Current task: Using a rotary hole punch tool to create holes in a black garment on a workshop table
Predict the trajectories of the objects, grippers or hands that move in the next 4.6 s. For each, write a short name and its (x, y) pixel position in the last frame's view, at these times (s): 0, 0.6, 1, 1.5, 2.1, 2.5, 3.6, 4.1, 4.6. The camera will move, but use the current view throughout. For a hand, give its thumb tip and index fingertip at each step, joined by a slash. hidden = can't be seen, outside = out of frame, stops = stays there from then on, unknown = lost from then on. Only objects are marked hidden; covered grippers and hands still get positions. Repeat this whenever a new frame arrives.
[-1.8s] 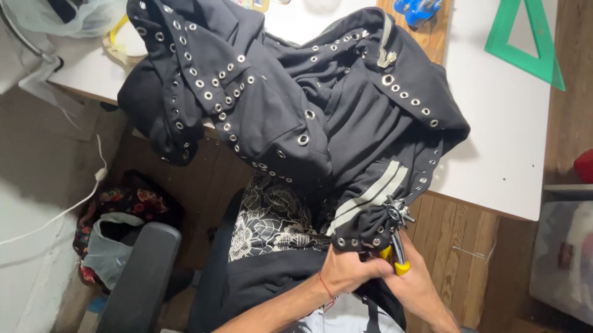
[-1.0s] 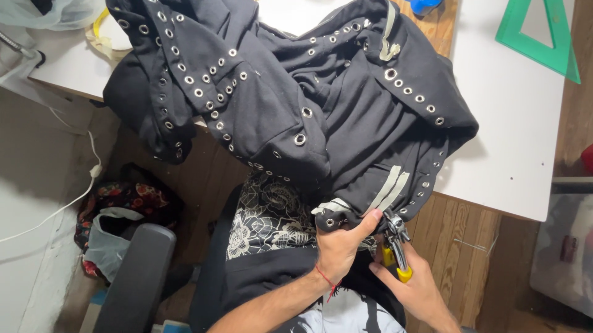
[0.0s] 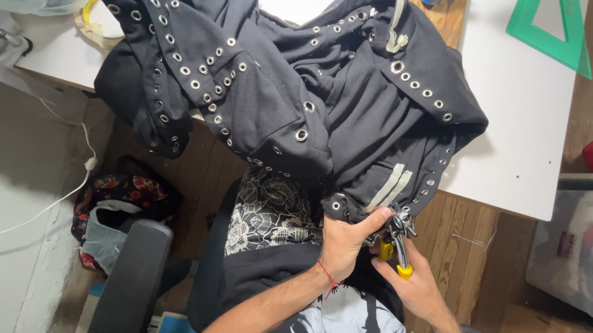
yellow-handled rotary hole punch pliers: (398, 240) (395, 242) (396, 241) (395, 241) (401, 239) (400, 239) (389, 226) (384, 228) (390, 227)
left hand: (389, 209)/(386, 208) (380, 210)/(379, 207) (381, 209)/(379, 208) (381, 210)/(378, 209) (417, 279)/(403, 251) (419, 259)/(411, 243) (407, 250)/(403, 234) (406, 241)/(406, 236) (416, 246)/(412, 223)
right hand: (376, 261)/(379, 244) (372, 262)/(374, 243) (372, 261)/(374, 247) (373, 260)/(375, 241) (379, 259)/(381, 244) (382, 261)/(375, 250) (375, 258)/(370, 236) (360, 268)/(370, 232) (371, 248)/(373, 232)

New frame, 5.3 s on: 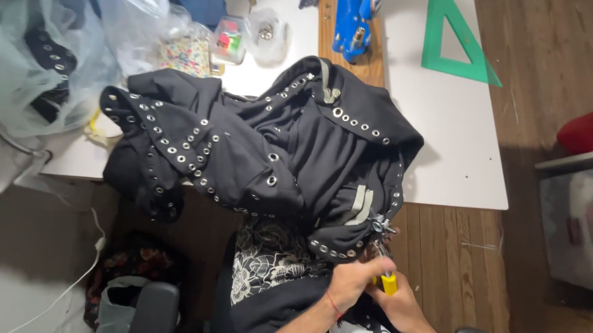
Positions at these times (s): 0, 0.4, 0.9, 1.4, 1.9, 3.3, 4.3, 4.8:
yellow-handled rotary hole punch pliers: (382, 250) (378, 260) (374, 261) (371, 265) (371, 267) (376, 267) (360, 243) (378, 253)
left hand: (392, 263)/(388, 250) (361, 239)/(353, 228) (352, 236)/(333, 224) (345, 234)/(336, 217) (345, 234)/(331, 218) (348, 238)/(336, 219) (393, 271)/(381, 249) (358, 240)/(361, 238)
right hand: (366, 284)/(368, 280) (363, 289)/(362, 279) (358, 289)/(357, 259) (353, 297)/(351, 266) (351, 296)/(350, 262) (362, 290)/(358, 273) (366, 283)/(357, 260) (372, 283)/(370, 272)

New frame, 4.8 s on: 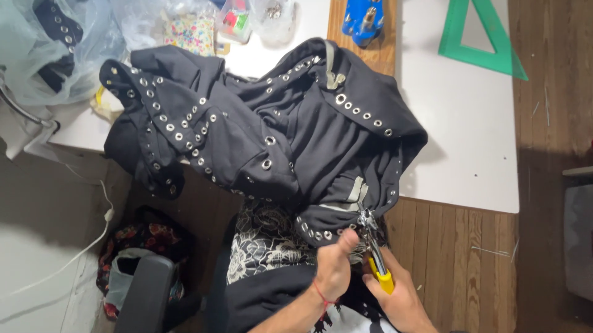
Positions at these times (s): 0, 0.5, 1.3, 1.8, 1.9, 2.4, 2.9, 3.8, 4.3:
yellow-handled rotary hole punch pliers: (374, 247) (366, 254) (363, 259) (371, 266) (371, 267) (373, 266) (371, 264) (364, 246) (371, 246)
left hand: (353, 231)/(358, 229) (340, 217)/(332, 201) (342, 211)/(333, 196) (345, 222)/(337, 207) (344, 221)/(336, 204) (344, 220)/(341, 204) (347, 227)/(343, 222) (385, 270)/(364, 253) (385, 268)/(371, 249)
right hand: (366, 275)/(365, 265) (359, 298)/(359, 246) (353, 303)/(351, 250) (359, 304)/(355, 259) (359, 304)/(354, 262) (359, 298)/(355, 266) (359, 294)/(354, 271) (360, 279)/(357, 280) (364, 284)/(367, 253)

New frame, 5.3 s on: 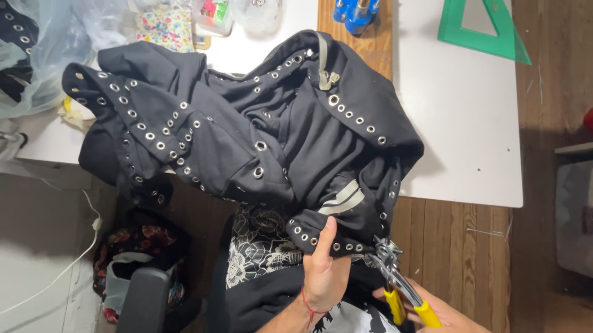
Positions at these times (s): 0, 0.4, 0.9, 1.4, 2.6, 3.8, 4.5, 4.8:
yellow-handled rotary hole punch pliers: (397, 278) (444, 286) (474, 145) (469, 139) stops
left hand: (329, 220)/(340, 198) (318, 214)/(322, 197) (339, 222)/(330, 197) (349, 221)/(346, 209) (350, 226)/(347, 213) (337, 235)/(342, 219) (348, 234)/(352, 222) (348, 232)/(354, 224)
right hand: (415, 327)/(380, 286) (429, 281)/(403, 291) (468, 188)/(486, 142) (368, 237)/(372, 215) (359, 213)/(362, 219) (521, 195)/(522, 197) (356, 236)/(356, 233) (358, 233)/(358, 241)

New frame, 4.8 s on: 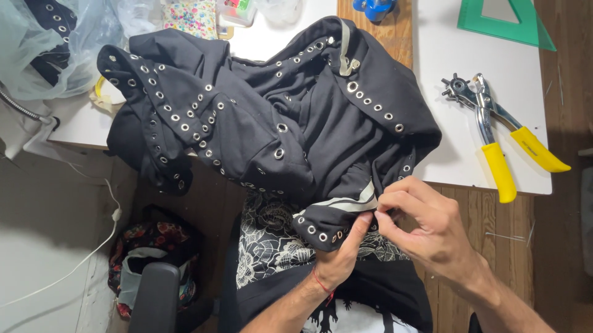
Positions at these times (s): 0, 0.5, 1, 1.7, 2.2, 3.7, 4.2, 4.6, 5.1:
black garment with metal eyelets: (283, 122) (281, 122) (282, 120) (282, 121) (282, 120) (284, 122) (287, 129) (286, 133) (287, 139)
left hand: (369, 209)/(374, 202) (361, 212)/(358, 203) (344, 214)/(340, 190) (358, 218)/(359, 205) (363, 222)/(361, 213) (363, 241)/(368, 221) (346, 245)/(354, 212) (326, 225)/(357, 206) (331, 220)/(347, 213)
right hand: (380, 209)/(380, 216) (476, 169)/(478, 169) (533, 166)/(547, 181) (366, 221)/(372, 214) (377, 208)/(378, 215) (452, 202)/(453, 187) (373, 207)/(376, 206) (377, 210)/(379, 207) (381, 215)/(384, 199)

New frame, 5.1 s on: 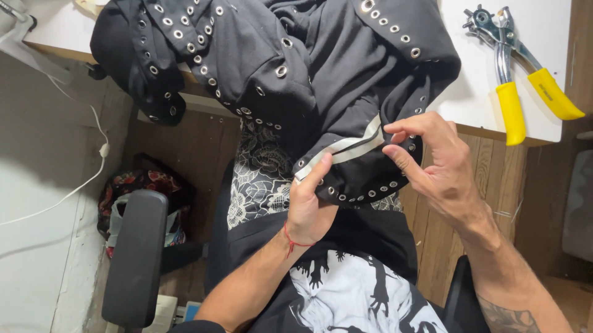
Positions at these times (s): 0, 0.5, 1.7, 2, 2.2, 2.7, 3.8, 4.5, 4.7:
yellow-handled rotary hole punch pliers: (511, 62) (511, 62) (511, 62) (511, 62) (511, 62) (511, 62) (549, 218) (389, 235) (385, 230)
left hand: (330, 153)/(348, 147) (297, 152)/(343, 136) (301, 161)/(332, 138) (289, 163)/(328, 137) (294, 156)/(330, 135) (333, 142)/(327, 126) (338, 144)/(340, 127) (345, 143)/(350, 137) (340, 139)/(345, 132)
right hand: (384, 149)/(390, 131) (424, 127)/(438, 122) (391, 146)/(396, 91) (413, 134)/(416, 85) (416, 138)/(414, 89) (511, 114)/(557, 78) (523, 176)/(471, 207) (393, 273)/(371, 224) (377, 262)/(371, 222)

